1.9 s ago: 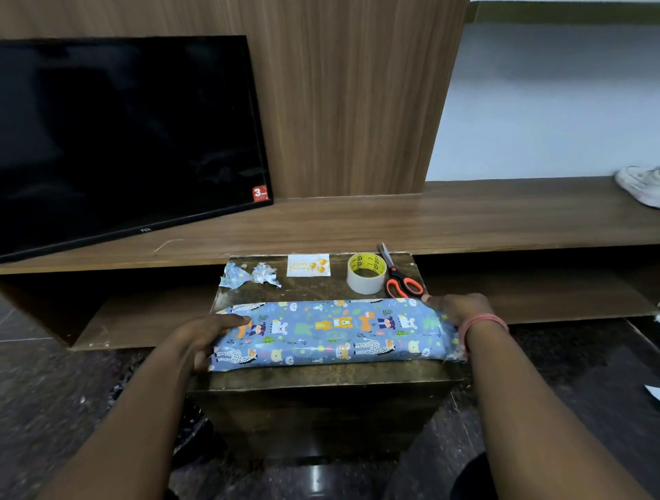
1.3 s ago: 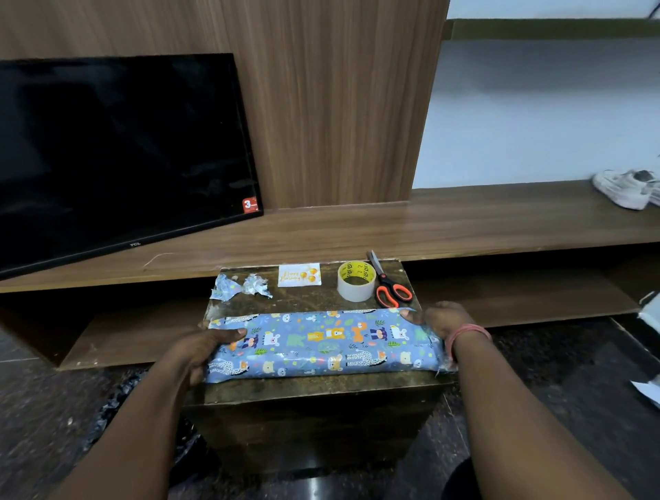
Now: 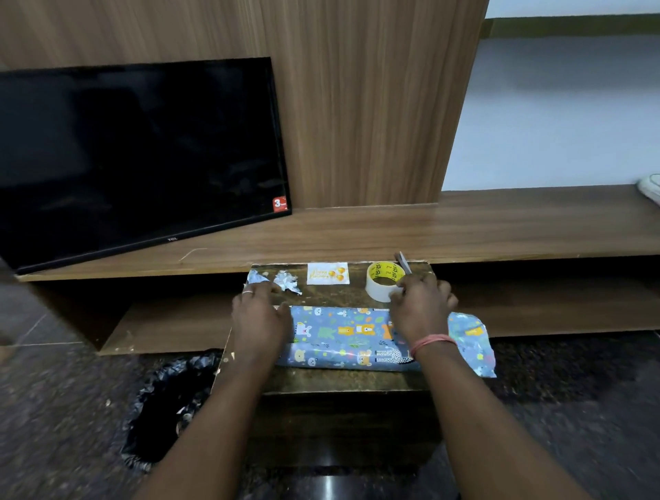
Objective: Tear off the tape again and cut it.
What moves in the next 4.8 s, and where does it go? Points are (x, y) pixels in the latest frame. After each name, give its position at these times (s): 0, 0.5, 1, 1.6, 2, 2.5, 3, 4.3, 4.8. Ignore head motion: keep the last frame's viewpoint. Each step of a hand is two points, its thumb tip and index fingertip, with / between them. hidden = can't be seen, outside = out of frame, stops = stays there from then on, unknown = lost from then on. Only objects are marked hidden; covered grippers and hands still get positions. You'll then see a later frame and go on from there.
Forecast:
clear tape roll with yellow core: (385, 280) (380, 277) (341, 274) (344, 274) (332, 276) (331, 278) (332, 278) (322, 275) (333, 271)
left hand: (280, 309)/(276, 297) (323, 304)/(326, 296) (336, 278)/(341, 266) (335, 293)/(344, 277) (331, 287)/(340, 273) (325, 289)/(336, 280) (328, 275)/(338, 274) (321, 278)/(321, 269) (318, 278)/(324, 257)
right hand: (398, 294)/(403, 287) (383, 296)/(370, 292) (349, 280)/(356, 259) (349, 271)/(346, 261) (343, 271)/(342, 265) (343, 268)/(342, 272) (345, 268)/(343, 272) (329, 279)/(328, 281) (327, 276)/(348, 244)

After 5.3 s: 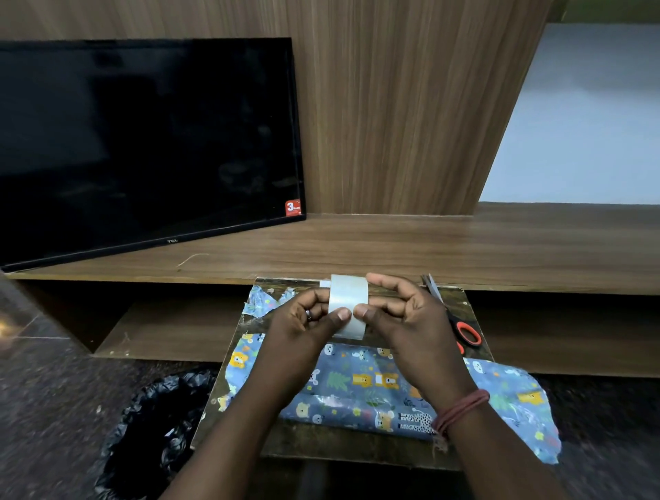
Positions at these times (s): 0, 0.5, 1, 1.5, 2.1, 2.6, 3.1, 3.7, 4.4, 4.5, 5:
clear tape roll with yellow core: (349, 306) (345, 299) (348, 300) (339, 308) (338, 309) (337, 312) (343, 316) (337, 321) (340, 315) (342, 314) (351, 325)
left hand: (343, 312)/(347, 298) (336, 312)/(345, 292) (334, 318)/(349, 308) (340, 305)/(350, 301) (339, 311)/(346, 304) (345, 321)/(348, 302) (339, 329)/(351, 309) (341, 324)/(350, 309) (334, 318)/(348, 310) (335, 320)/(348, 310) (344, 349)/(362, 324)
right hand: (360, 308)/(368, 275) (369, 308)/(365, 273) (372, 301)/(373, 305) (353, 309)/(351, 309) (352, 313)/(350, 309) (351, 311)/(349, 316) (359, 307)/(360, 318) (351, 312)/(352, 323) (359, 304)/(359, 314) (360, 302)/(361, 314) (372, 300)/(368, 298)

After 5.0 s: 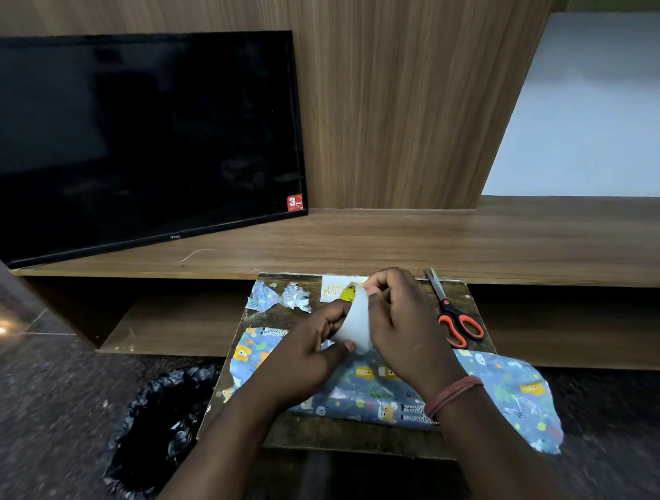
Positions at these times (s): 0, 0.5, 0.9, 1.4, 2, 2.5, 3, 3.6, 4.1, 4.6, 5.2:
clear tape roll with yellow core: (354, 318) (348, 323) (343, 319) (335, 297) (342, 304) (338, 310) (331, 294) (343, 296) (354, 307) (348, 312) (341, 307)
left hand: (347, 341)/(365, 317) (346, 334)/(362, 317) (354, 324)/(356, 322) (334, 315)/(341, 280) (355, 322)/(353, 307) (351, 321)/(350, 314) (330, 328)/(346, 284) (341, 312)/(357, 284) (346, 324)/(365, 298) (348, 319)/(360, 303) (338, 298)/(346, 293)
right hand: (375, 292)/(370, 291) (366, 306)/(362, 303) (363, 314)/(359, 309) (342, 317)/(339, 318) (363, 299)/(360, 292) (357, 304)/(354, 307) (339, 317)/(335, 323) (363, 301)/(358, 282) (379, 287)/(375, 288) (365, 297)/(363, 300) (353, 299)/(351, 297)

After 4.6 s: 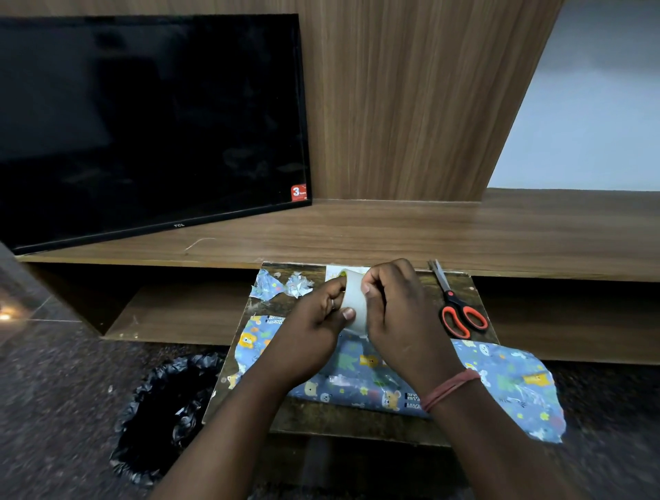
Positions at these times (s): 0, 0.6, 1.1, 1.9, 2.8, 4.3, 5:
clear tape roll with yellow core: (354, 301) (348, 296) (348, 288) (350, 281) (355, 280) (358, 286) (348, 282)
left hand: (354, 307)/(366, 292) (345, 287)/(352, 282) (336, 285)/(343, 274) (331, 277)/(344, 265) (334, 287)/(335, 285) (330, 290)/(334, 292) (340, 290)/(352, 273)
right hand: (371, 286)/(369, 289) (359, 288)/(358, 285) (351, 311)/(351, 298) (352, 306)/(352, 301) (354, 303)/(358, 305) (350, 306)/(385, 320) (356, 294)/(359, 272)

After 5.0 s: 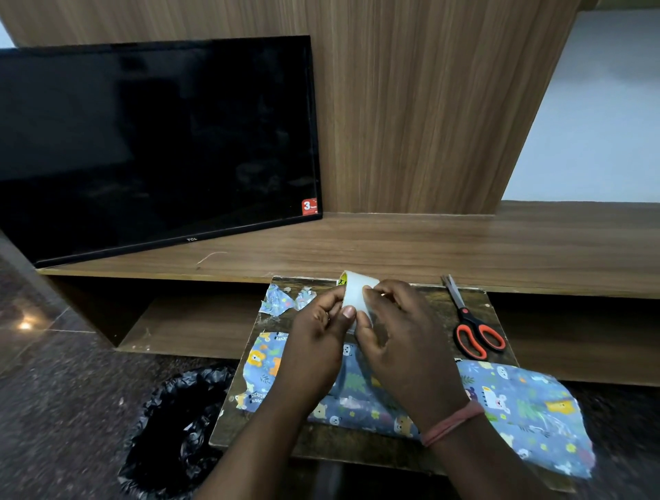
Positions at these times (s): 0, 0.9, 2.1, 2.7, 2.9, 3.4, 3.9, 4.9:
clear tape roll with yellow core: (358, 300) (365, 319) (353, 321) (353, 322) (352, 322) (349, 323) (347, 310) (351, 315)
left hand: (349, 308)/(361, 290) (351, 322)/(366, 304) (352, 324)/(353, 304) (359, 323)/(356, 313) (355, 325)/(355, 319) (354, 322)/(350, 308) (338, 317)/(347, 299) (344, 322)/(357, 289)
right hand: (366, 312)/(369, 290) (386, 300)/(384, 307) (362, 315)/(361, 323) (364, 311)/(361, 312) (364, 311)/(363, 318) (360, 317)/(356, 319) (351, 328)/(348, 330) (355, 317)/(358, 298)

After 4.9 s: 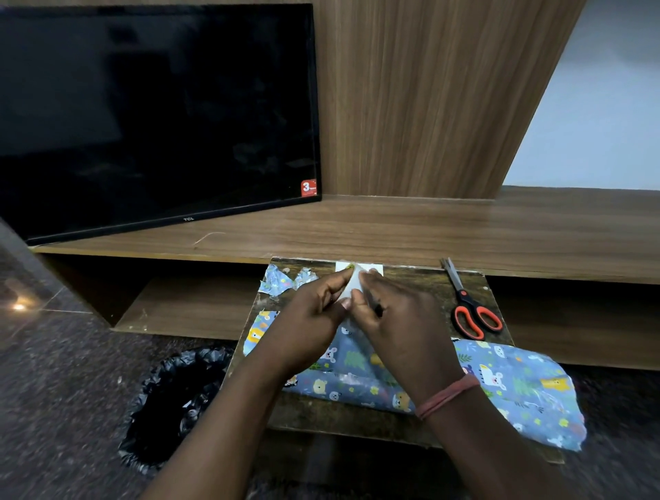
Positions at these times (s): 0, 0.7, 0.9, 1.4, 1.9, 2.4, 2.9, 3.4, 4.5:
clear tape roll with yellow core: (353, 294) (355, 305) (356, 303) (367, 306) (371, 287) (377, 280) (362, 283) (358, 280) (351, 283)
left hand: (346, 300)/(358, 268) (356, 305)/(369, 280) (354, 296)/(368, 277) (376, 304)/(363, 280) (377, 292)/(370, 288) (369, 284)/(346, 260) (358, 288)/(342, 252) (356, 275)/(332, 259) (341, 268)/(337, 263)
right hand: (357, 295)/(360, 276) (372, 283)/(366, 296) (371, 280)/(365, 282) (385, 285)/(382, 276) (397, 279)/(393, 267) (404, 281)/(394, 264) (365, 280)/(368, 267) (368, 293)/(366, 267) (363, 303)/(350, 294)

